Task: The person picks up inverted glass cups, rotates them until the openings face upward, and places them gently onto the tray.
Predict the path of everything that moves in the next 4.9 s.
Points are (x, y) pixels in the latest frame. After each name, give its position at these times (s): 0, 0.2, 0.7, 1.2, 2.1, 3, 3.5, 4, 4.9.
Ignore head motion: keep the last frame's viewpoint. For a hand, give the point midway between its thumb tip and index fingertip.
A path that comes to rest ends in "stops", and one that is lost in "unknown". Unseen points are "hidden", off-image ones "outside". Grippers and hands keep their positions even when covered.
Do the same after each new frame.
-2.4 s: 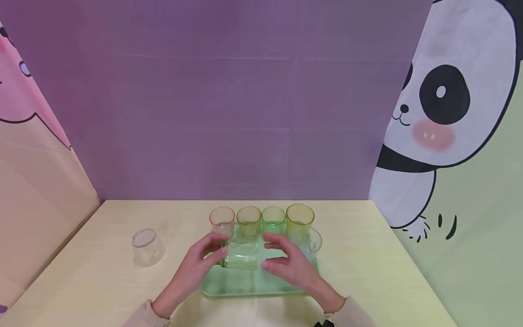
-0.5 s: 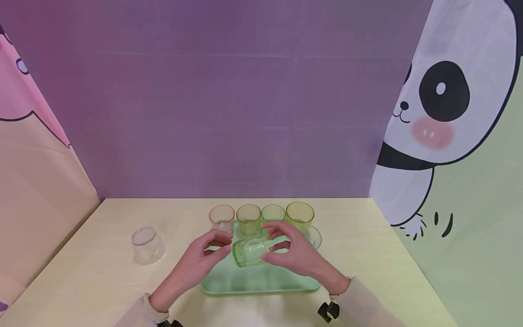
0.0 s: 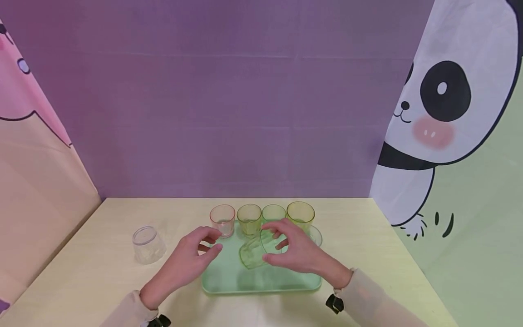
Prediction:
green glass cup: (260, 248) (262, 248) (267, 245) (269, 243) (273, 239) stops
left hand: (217, 239) (213, 238) (202, 237) (191, 233) (176, 227) (166, 230) (157, 234) (155, 233) (153, 231)

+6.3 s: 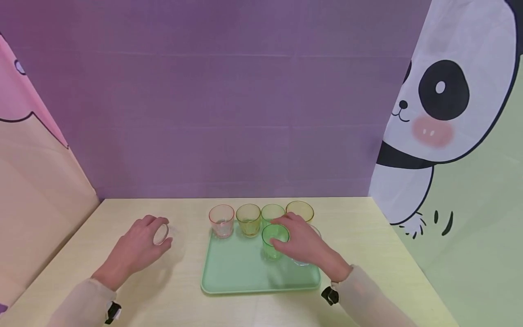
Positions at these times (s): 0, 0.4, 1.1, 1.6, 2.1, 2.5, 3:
clear glass cup: (166, 238) (173, 236) (184, 232) (193, 235) (201, 234) (204, 234) hidden
left hand: (166, 229) (170, 226) (181, 225) (186, 227) (188, 225) (190, 225) unknown
right hand: (264, 230) (262, 232) (258, 232) (256, 232) stops

